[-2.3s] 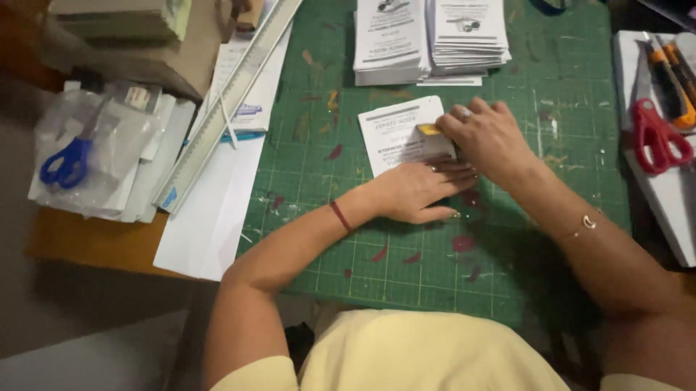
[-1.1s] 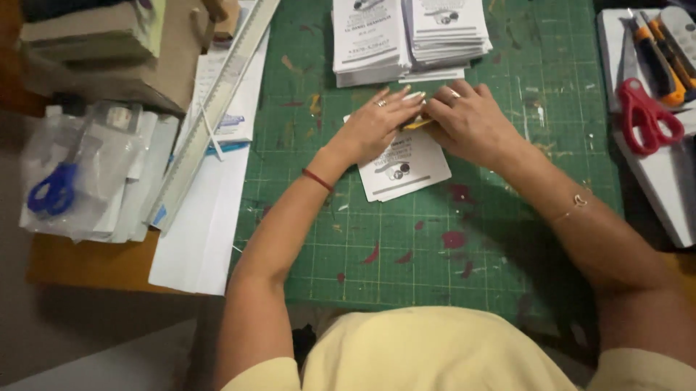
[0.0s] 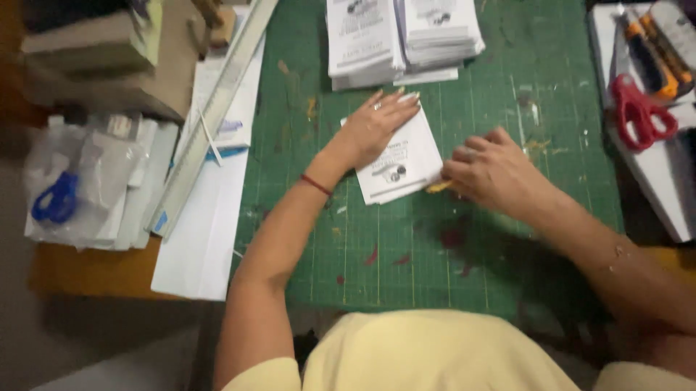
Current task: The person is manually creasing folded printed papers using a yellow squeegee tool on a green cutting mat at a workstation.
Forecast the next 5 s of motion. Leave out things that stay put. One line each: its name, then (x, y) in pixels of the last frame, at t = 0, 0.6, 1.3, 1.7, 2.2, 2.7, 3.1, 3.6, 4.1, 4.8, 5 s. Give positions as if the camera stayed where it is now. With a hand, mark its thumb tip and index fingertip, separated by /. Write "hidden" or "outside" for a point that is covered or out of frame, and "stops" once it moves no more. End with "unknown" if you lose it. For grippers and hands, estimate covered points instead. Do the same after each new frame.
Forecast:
yellow squeegee: (440, 186) (503, 107) (481, 120) (478, 121) (484, 120) (484, 120) (484, 120) (484, 120) (485, 120) (433, 102) (433, 100)
left hand: (401, 122)/(422, 107) (418, 154)/(435, 155) (419, 154)/(424, 151) (420, 155)/(426, 150) (407, 128)/(423, 114) (418, 142)/(432, 123) (414, 142)/(428, 129) (413, 137)/(423, 123) (418, 142)/(430, 125) (404, 126)/(419, 112) (403, 127)/(414, 110)
right hand: (449, 183)/(448, 174) (497, 110)/(492, 88) (479, 137)/(477, 103) (475, 140)/(482, 107) (479, 141)/(490, 98) (480, 145)/(490, 100) (479, 144)/(489, 100) (479, 145)/(488, 99) (478, 144)/(488, 98) (430, 124)/(445, 93) (433, 118)/(439, 91)

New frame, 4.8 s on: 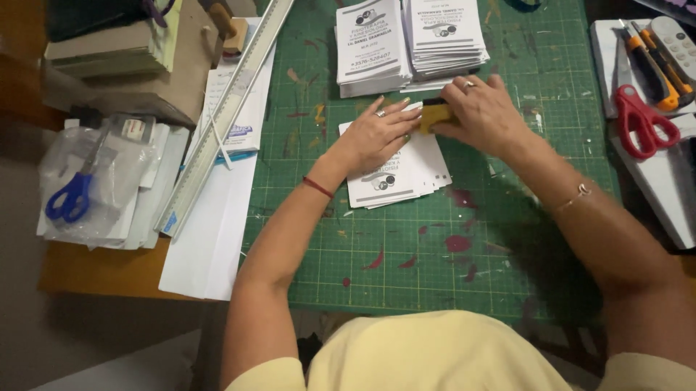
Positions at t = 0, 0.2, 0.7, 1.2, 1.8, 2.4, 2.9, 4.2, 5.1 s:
yellow squeegee: (437, 115) (437, 113) (442, 141) (450, 171) (459, 144) (429, 142) (419, 105) (399, 116) (426, 133)
left hand: (408, 138)/(424, 124) (407, 138)/(419, 122) (409, 138)/(425, 122) (408, 138)/(425, 123) (441, 208)/(450, 182) (432, 210)/(447, 185) (431, 211)/(446, 182) (436, 219)/(447, 185) (437, 217)/(448, 186)
right hand: (433, 136)/(448, 106) (437, 131)/(442, 105) (444, 160)/(445, 132) (451, 187)/(455, 161) (462, 154)/(472, 136) (446, 150)/(444, 142) (439, 110)/(435, 109) (418, 115)/(413, 114) (449, 134)/(441, 131)

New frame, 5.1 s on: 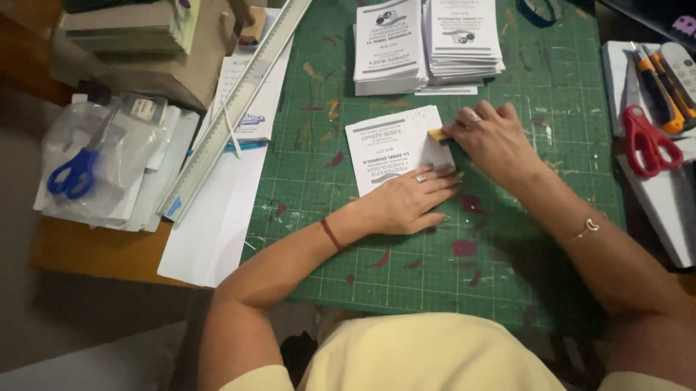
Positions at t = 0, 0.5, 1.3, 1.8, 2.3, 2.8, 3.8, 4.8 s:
yellow squeegee: (439, 135) (437, 103) (410, 123) (415, 118) (423, 135) (428, 152) (438, 188) (429, 152)
left hand: (446, 218)/(458, 189) (446, 219)/(458, 187) (447, 220)/(462, 186) (446, 223)/(459, 187) (447, 222)/(460, 188) (443, 202)/(456, 178) (405, 143)/(423, 125) (403, 139)/(424, 117)
right hand: (461, 138)/(454, 134) (453, 112)/(450, 107) (429, 123)/(424, 121) (434, 123)/(430, 120) (446, 140)/(438, 134) (452, 115)/(436, 98) (461, 192)/(448, 186) (446, 157)/(440, 154)

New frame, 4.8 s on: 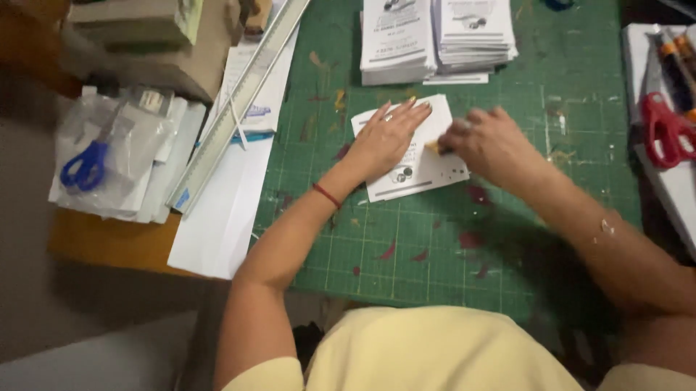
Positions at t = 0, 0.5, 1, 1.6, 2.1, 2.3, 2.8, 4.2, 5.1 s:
yellow squeegee: (437, 147) (461, 189) (550, 140) (562, 134) stops
bunch of folded printed leaflets: (410, 149) (408, 149) (414, 148) (410, 148) (410, 148) (408, 146) (406, 150) (413, 102) (358, 63)
left hand: (411, 133)/(433, 110) (410, 135)/(429, 112) (391, 124)/(391, 94) (378, 126)/(376, 96) (350, 159)/(355, 96) (359, 159)/(360, 97) (370, 159)/(370, 99) (395, 117)/(397, 91) (337, 88)/(333, 69)
right hand: (455, 151)/(448, 148) (480, 194)/(467, 183) (537, 133)/(553, 99) (473, 123)/(472, 114) (471, 91)/(465, 71) (473, 86)/(468, 66) (457, 88)/(449, 80) (426, 117)/(429, 88) (421, 123)/(414, 109)

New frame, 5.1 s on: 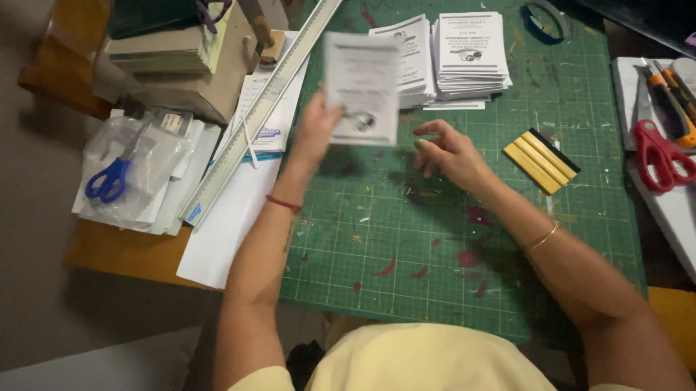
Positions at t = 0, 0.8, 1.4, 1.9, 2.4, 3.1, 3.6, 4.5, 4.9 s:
bunch of folded printed leaflets: (362, 90) (333, 83) stops
left hand: (342, 112)/(339, 95) (313, 91)/(299, 76) (403, 91)/(397, 54) (428, 84)/(406, 45) (409, 62)/(401, 44) (430, 90)/(409, 52) (410, 67)/(406, 52) (429, 87)/(418, 60) (402, 81)/(415, 52)
right hand: (421, 145)/(414, 133) (418, 153)/(407, 141) (414, 153)/(405, 144) stops

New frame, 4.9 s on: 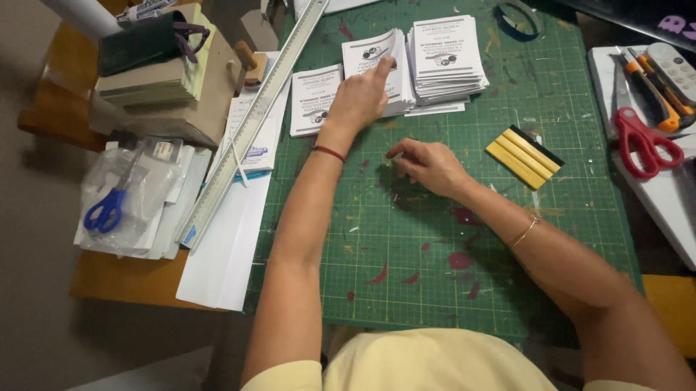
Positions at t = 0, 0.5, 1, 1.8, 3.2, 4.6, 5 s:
bunch of folded printed leaflets: (374, 67) (366, 37) (406, 130) (393, 137) (392, 144) stops
left hand: (381, 91)/(390, 63) (364, 75)/(377, 42) (417, 180)/(430, 149) (381, 156)/(376, 133) (376, 146)/(373, 135) (372, 145)/(371, 136) (371, 143)/(367, 134)
right hand: (400, 160)/(389, 158) (410, 137)/(397, 130) (421, 121)/(416, 113) (394, 151)/(415, 104) (414, 131)/(399, 124) (412, 133)/(403, 125) (425, 128)/(406, 125)

